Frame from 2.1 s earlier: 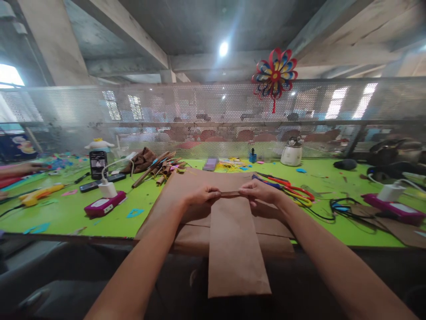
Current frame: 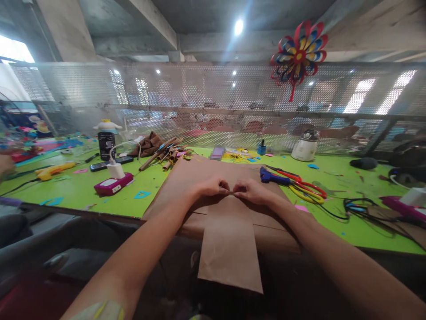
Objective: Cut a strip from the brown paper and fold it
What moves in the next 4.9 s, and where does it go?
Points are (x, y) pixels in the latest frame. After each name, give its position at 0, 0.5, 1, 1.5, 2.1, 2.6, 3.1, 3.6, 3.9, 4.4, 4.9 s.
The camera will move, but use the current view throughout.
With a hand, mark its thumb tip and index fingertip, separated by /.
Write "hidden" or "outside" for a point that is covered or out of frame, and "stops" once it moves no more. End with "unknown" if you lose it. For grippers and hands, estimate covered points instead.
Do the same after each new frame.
brown paper strip: (230, 237) (232, 235) (229, 235) (228, 236) (240, 227) (235, 229) (236, 230) (236, 229) (237, 232) (229, 236) (229, 230)
left hand: (228, 193)/(228, 193) (223, 194)/(224, 195) (212, 193)/(216, 194) (209, 193)/(215, 195) (226, 181)/(225, 187) (229, 185)/(226, 190) (232, 188)/(232, 190) (232, 189)/(230, 193) (230, 190)/(225, 194) (233, 191)/(230, 195) (229, 187)/(229, 190)
right hand: (235, 194)/(234, 196) (238, 194)/(237, 196) (246, 195)/(245, 198) (243, 198)/(244, 199) (241, 185)/(240, 187) (241, 186)/(234, 183) (241, 187)/(243, 191) (239, 188)/(240, 193) (241, 190)/(242, 194) (237, 190)/(241, 199) (242, 186)/(241, 193)

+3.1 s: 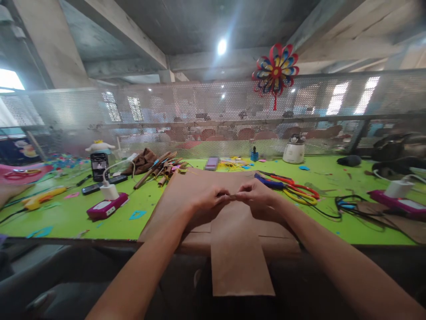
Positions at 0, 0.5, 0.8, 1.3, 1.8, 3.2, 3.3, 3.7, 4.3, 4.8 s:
brown paper strip: (237, 243) (236, 242) (238, 244) (230, 250) (230, 243) (237, 247) (238, 247) (239, 244) (242, 244) (243, 243)
left hand: (229, 199)/(230, 201) (229, 200)/(228, 204) (227, 201)/(223, 205) (230, 202)/(227, 206) (226, 198)/(227, 201) (230, 203)/(230, 205) (229, 203)/(228, 205) (230, 206)/(230, 205) (229, 205)/(228, 205) (222, 207)/(228, 207)
right hand: (238, 197)/(240, 201) (236, 198)/(237, 203) (238, 200)/(240, 204) (234, 201)/(239, 209) (238, 197)/(239, 203) (233, 204)/(233, 207) (232, 204)/(232, 207) (233, 206)/(232, 206) (239, 207)/(235, 209) (244, 208)/(240, 210)

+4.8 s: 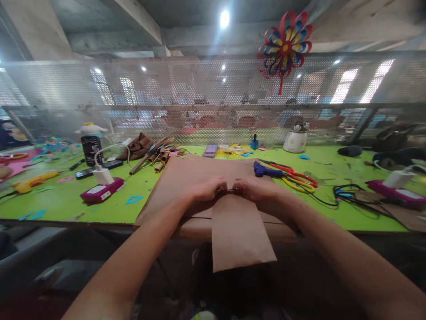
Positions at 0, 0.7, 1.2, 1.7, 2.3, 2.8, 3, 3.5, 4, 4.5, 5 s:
brown paper strip: (239, 228) (244, 228) (237, 219) (239, 222) (243, 229) (247, 232) (247, 232) (245, 229) (243, 221) (239, 204) (229, 174)
large brown paper sheet: (208, 202) (208, 202) (208, 202) (208, 202) (208, 202) (208, 202) (208, 202) (208, 202) (208, 202) (208, 202) (213, 214)
left hand: (219, 193)/(225, 194) (222, 194)/(225, 195) (222, 181)/(220, 188) (227, 184)/(224, 190) (231, 186)/(232, 189) (232, 190)/(232, 193) (231, 191)/(230, 195) (231, 189)/(224, 195) (228, 184)/(224, 190) (222, 178)/(216, 184) (204, 166)/(207, 165)
right hand: (241, 194)/(237, 197) (239, 193)/(239, 195) (232, 182)/(228, 183) (239, 181)/(234, 184) (232, 183)/(238, 187) (233, 188)/(235, 194) (234, 188)/(234, 193) (235, 188)/(240, 193) (241, 180)/(241, 184) (248, 165)/(245, 172) (260, 213)/(248, 206)

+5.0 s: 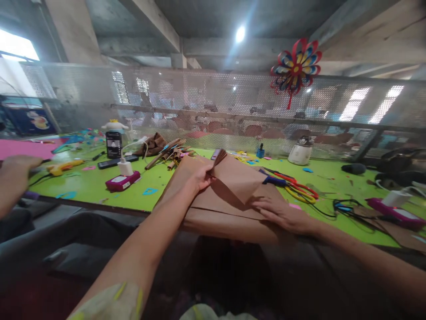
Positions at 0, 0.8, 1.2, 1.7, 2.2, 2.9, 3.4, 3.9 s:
brown paper strip: (236, 177) (218, 171) (243, 174) (239, 168) (241, 171) (244, 175) (248, 208) (239, 166)
large brown paper sheet: (222, 208) (221, 209) (224, 203) (225, 198) (231, 191) (227, 185) (227, 185) (232, 191)
left hand: (214, 167)/(217, 166) (205, 152)/(205, 153) (222, 164)/(224, 164) (221, 162)/(223, 161) unknown
right hand: (263, 213)/(252, 206) (228, 207)/(220, 202) (227, 206)/(221, 198) (233, 219)/(224, 204) (239, 204)/(231, 196) (243, 169)/(240, 173) (253, 157)/(247, 170) (242, 196)/(240, 188)

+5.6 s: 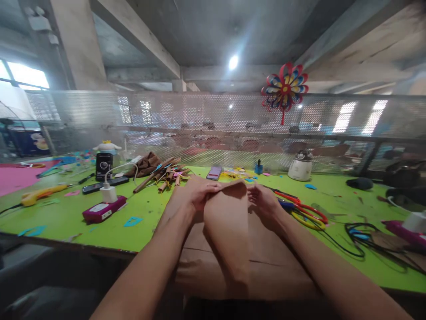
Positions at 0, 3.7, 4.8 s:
brown paper strip: (228, 222) hidden (242, 250)

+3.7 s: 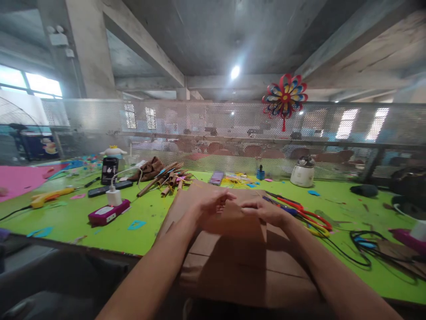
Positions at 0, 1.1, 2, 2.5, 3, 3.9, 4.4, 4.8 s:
brown paper strip: hidden (245, 256) (243, 242) (244, 251) (232, 253) (238, 247) (235, 249) (238, 253)

